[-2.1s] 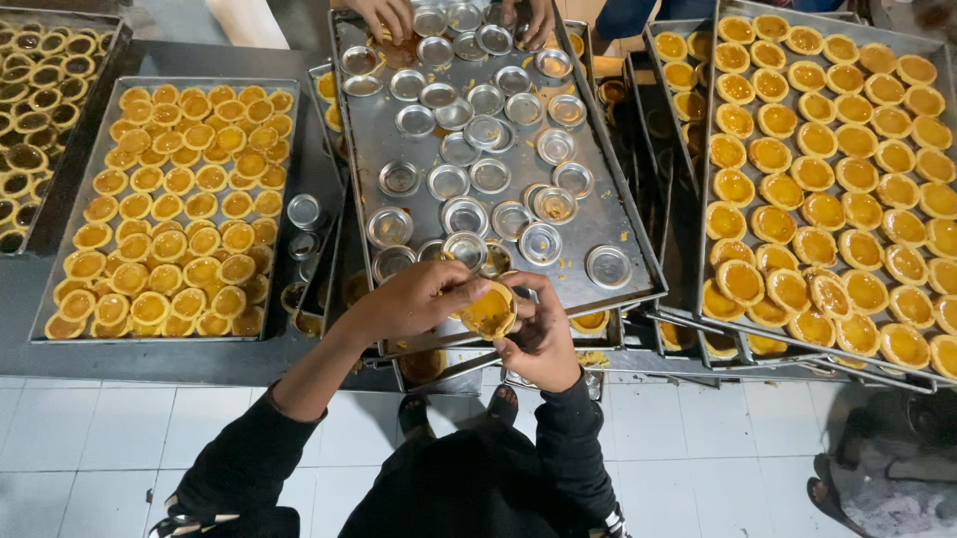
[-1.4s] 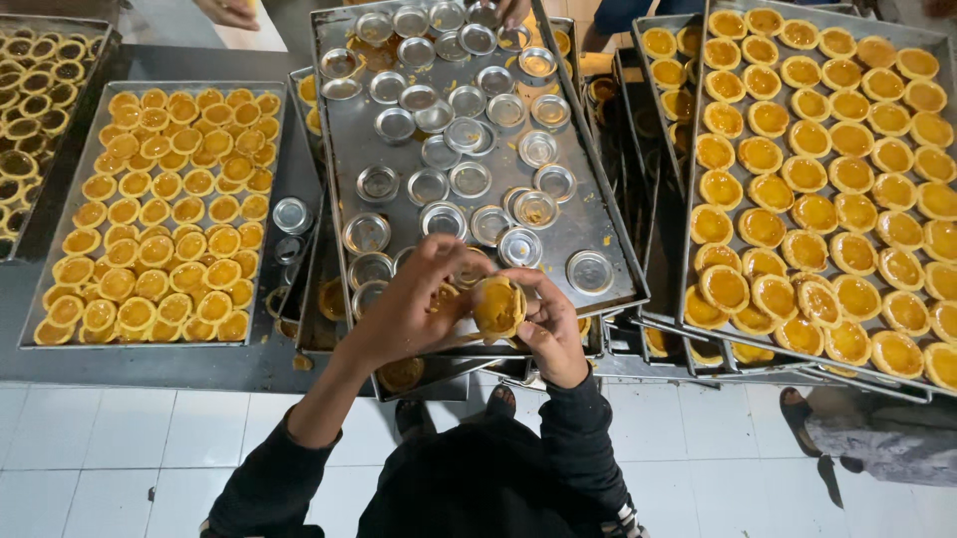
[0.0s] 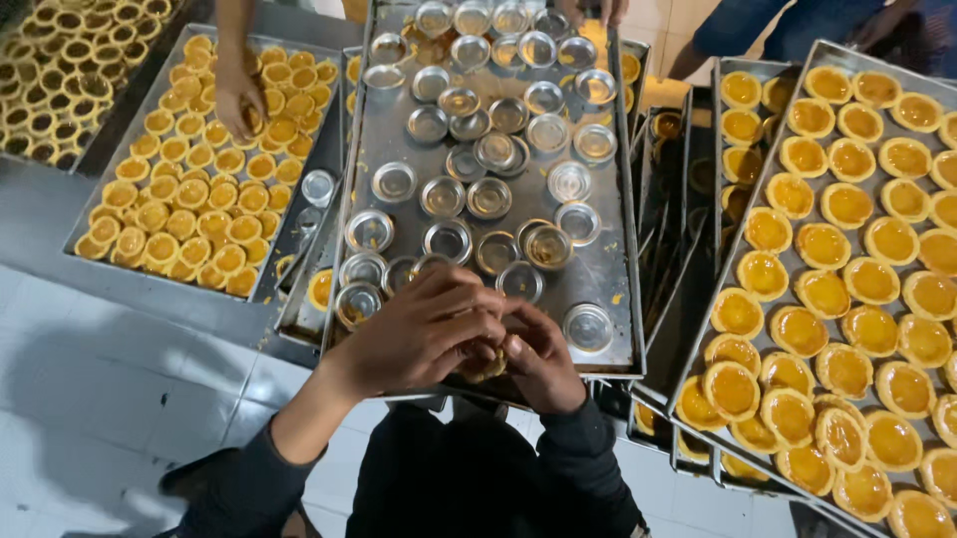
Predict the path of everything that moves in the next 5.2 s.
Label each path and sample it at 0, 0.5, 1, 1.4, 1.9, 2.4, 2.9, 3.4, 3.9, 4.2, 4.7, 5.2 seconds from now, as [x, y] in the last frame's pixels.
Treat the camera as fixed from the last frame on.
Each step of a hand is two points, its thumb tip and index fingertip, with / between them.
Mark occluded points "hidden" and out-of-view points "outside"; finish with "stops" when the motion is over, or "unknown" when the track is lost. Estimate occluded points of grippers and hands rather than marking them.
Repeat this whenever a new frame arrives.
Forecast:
broken yellow custard tart: [481, 360] [489, 344] [487, 343] [528, 321] [533, 307] [535, 287] [535, 287] [535, 287] [535, 287] [535, 287] [535, 287] [543, 290]
yellow custard tart: hidden hidden hidden hidden [414, 318] [405, 307] [413, 328] [402, 349] [419, 323] [427, 293] [426, 285] [490, 270]
small round metal tart tin: hidden hidden hidden hidden [480, 328] [480, 328] [480, 328] [480, 328] [481, 331] [450, 330] [462, 294] [476, 334]
left hand: [500, 351]/[493, 339] [503, 348]/[504, 338] [514, 385]/[510, 347] [512, 347]/[515, 331] [539, 288]/[540, 281] [377, 309]/[410, 292] [381, 328]/[417, 300] [396, 338]/[398, 333] [416, 302]/[421, 295] [409, 261]/[418, 260] [407, 260]/[425, 254] [480, 235]/[499, 252]
right hand: [508, 340]/[493, 310] [514, 330]/[495, 299] [524, 312]/[506, 302] [530, 316]/[524, 292] [557, 297]/[564, 279] [553, 307]/[549, 303] [514, 303]/[515, 297] [504, 294]/[509, 293] [496, 324]/[496, 312] [413, 324]/[421, 307] [440, 298]/[443, 288] [505, 303]/[539, 262]

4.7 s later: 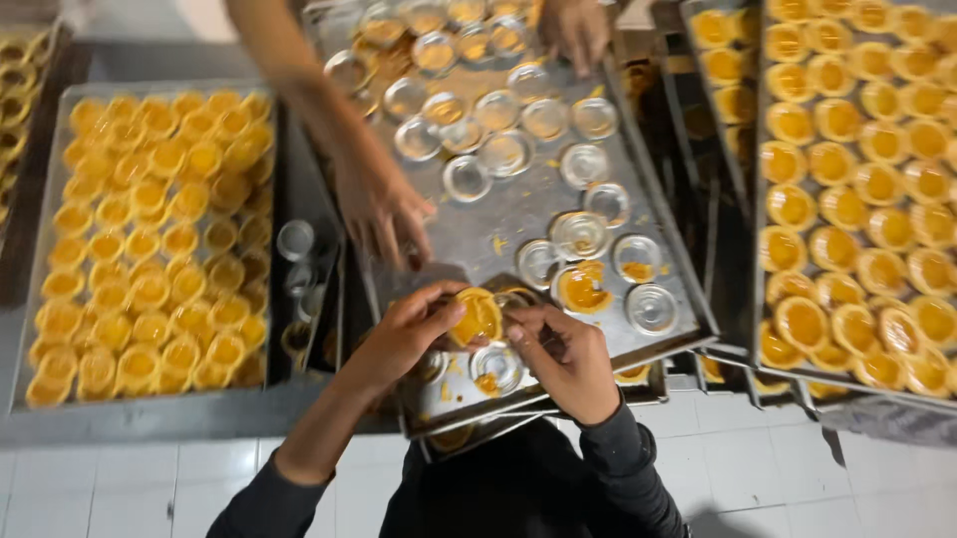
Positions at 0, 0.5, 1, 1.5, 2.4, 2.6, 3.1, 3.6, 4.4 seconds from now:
broken yellow custard tart: [583, 287] [591, 286] [585, 283] [571, 286] [313, 381] [277, 376] [289, 339] [283, 360] [283, 360]
yellow custard tart: [474, 318] [546, 287] [261, 372] [279, 363] [273, 351] stops
small round metal tart tin: [519, 317] [546, 352] [546, 352] [546, 352] [546, 352] [534, 358] [503, 372] [523, 278] [528, 295]
small round metal tart tin: [576, 290] [578, 287] [581, 284] [566, 288] [352, 358] [410, 366] [423, 344] stops
small metal tart tin with crumbs: [495, 369] [495, 369] [495, 369] [495, 369] [495, 369] [495, 369] [495, 369] [479, 318] [450, 209]
left hand: [461, 304]/[469, 290] [546, 260]/[563, 269] [231, 363]/[251, 354] [261, 331]/[264, 363] [286, 388]/[315, 353] [242, 368]/[276, 359] [290, 327]/[278, 320] [389, 386]/[390, 356] [462, 351]/[429, 300]
right hand: [514, 333]/[511, 321] [573, 315]/[591, 263] [560, 313]/[586, 261] [561, 301]/[597, 261] [320, 391]/[327, 338] [391, 358]/[400, 321] [476, 368]/[508, 317] [487, 343]/[468, 290] [515, 318]/[521, 266]

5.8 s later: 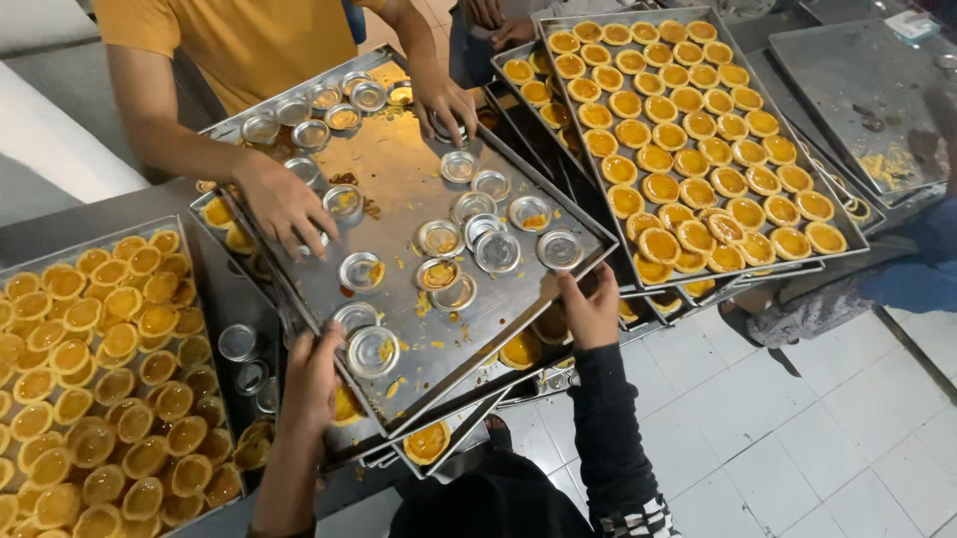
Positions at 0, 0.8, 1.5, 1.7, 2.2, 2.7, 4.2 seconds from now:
metal baking tray with empty tins: [411, 239] [528, 215] [401, 311] [373, 315] [99, 395] [53, 244] outside
left hand: [347, 315]/[335, 318] [450, 323]/[472, 329] [341, 470]/[327, 439] [319, 469]/[319, 454] outside outside/[8, 334] [104, 362]/[154, 335]
right hand: [564, 274]/[587, 259] [698, 238]/[714, 206] [586, 304]/[588, 260] [570, 308]/[574, 256] [302, 409]/[324, 349] [223, 271]/[270, 232] [370, 342]/[374, 333]

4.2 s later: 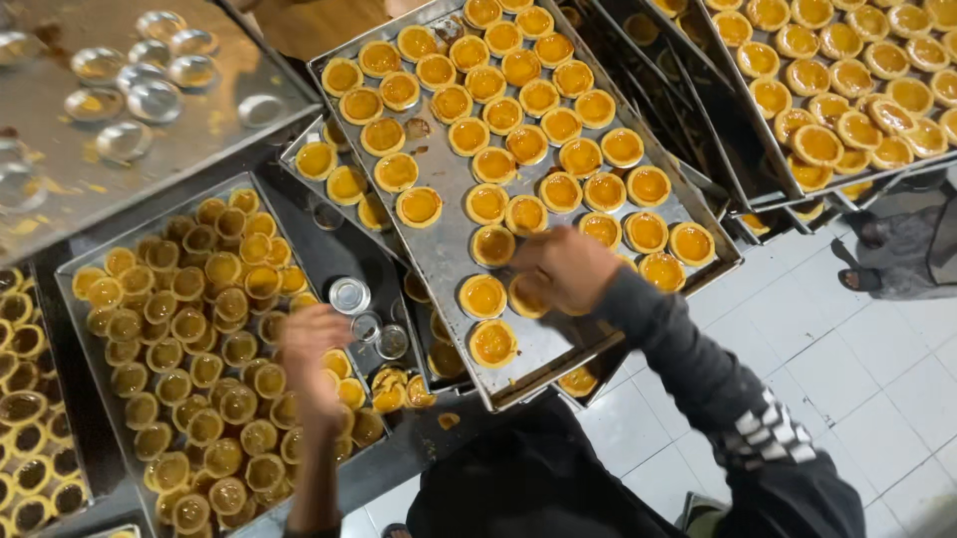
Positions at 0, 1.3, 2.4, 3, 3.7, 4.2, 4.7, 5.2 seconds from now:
stack of yellow custard tarts: [529, 291] [574, 245] [549, 249] [605, 225] [610, 230] [619, 274] [617, 273] [610, 276]
yellow custard tart: [481, 296] [466, 302] [495, 244] [496, 240] [475, 237] [495, 334] [504, 343] [504, 356]
left hand: [284, 332]/[313, 299] [465, 327]/[473, 287] [506, 270]/[494, 228] [506, 262]/[492, 227] [486, 259]/[487, 223] [499, 360]/[498, 318] [488, 361]/[506, 332] [496, 379]/[508, 343]
right hand: [516, 285]/[514, 275] [569, 274]/[567, 223] [544, 279]/[548, 233] [598, 255]/[589, 202] [605, 263]/[595, 207] [613, 302]/[605, 256] [614, 298]/[604, 251] [611, 303]/[595, 254]

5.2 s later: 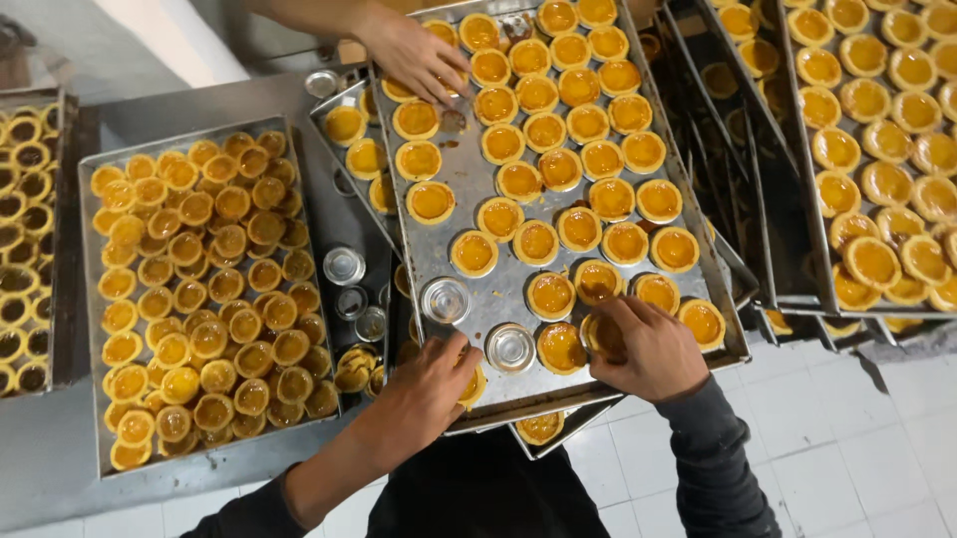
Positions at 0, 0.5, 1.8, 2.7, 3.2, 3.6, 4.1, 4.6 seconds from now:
stack of yellow custard tarts: [604, 332] [632, 249] [632, 262] [626, 262] [577, 233] [585, 231] [591, 231] [584, 235]
yellow custard tart: [467, 383] [470, 386] [482, 256] [482, 259] [522, 242] [529, 234] [534, 248] [537, 245]
left hand: [453, 402]/[476, 371] [443, 404]/[482, 360] [493, 270]/[482, 237] [482, 286]/[498, 238] [512, 278]/[529, 235] [533, 239]/[549, 230] [536, 275]/[554, 237] [531, 281]/[561, 240]
right hand: [597, 360]/[596, 304] [610, 265]/[629, 221] [624, 297]/[624, 236] [605, 282]/[619, 244] [570, 267]/[570, 210] [568, 254]/[584, 206] [579, 263]/[583, 215] [574, 268]/[575, 220]

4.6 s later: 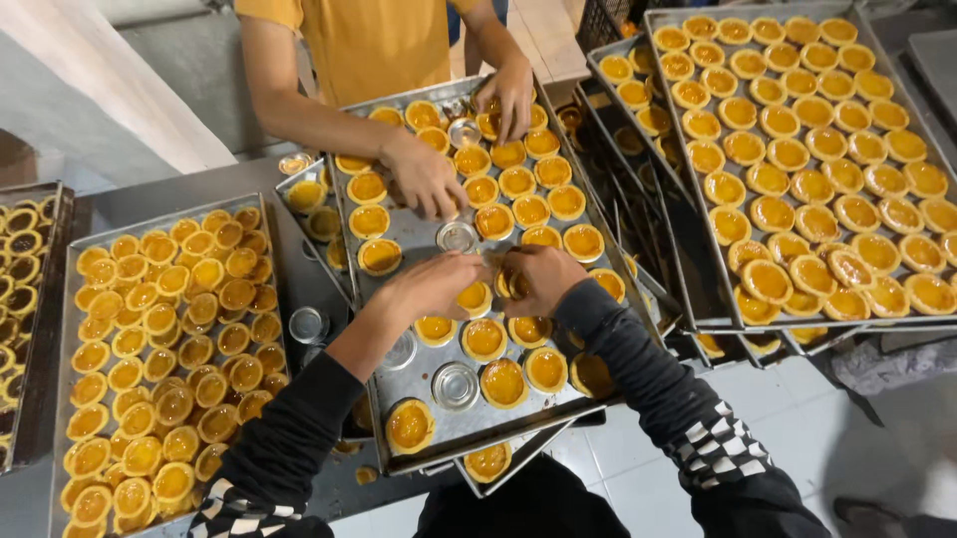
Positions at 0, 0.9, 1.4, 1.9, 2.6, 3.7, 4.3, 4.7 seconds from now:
stack of yellow custard tarts: [513, 279] [535, 267] [587, 327] [584, 329] [585, 327] [574, 332] [584, 330] [600, 290]
yellow custard tart: [468, 290] [473, 281] [533, 330] [530, 336] [536, 332] [536, 328] [528, 332] [500, 312]
left hand: [464, 323]/[489, 284] [473, 309]/[486, 265] [519, 350]/[548, 322] [516, 349]/[554, 330] [523, 350]/[562, 327] [530, 329]/[556, 337] [525, 343]/[548, 333] [509, 336]/[520, 297]
right hand: [506, 309]/[505, 267] [521, 292]/[519, 254] [576, 350]/[576, 308] [570, 353]/[580, 305] [565, 355]/[575, 307] [564, 357]/[560, 303] [578, 356]/[574, 313] [582, 308]/[581, 271]

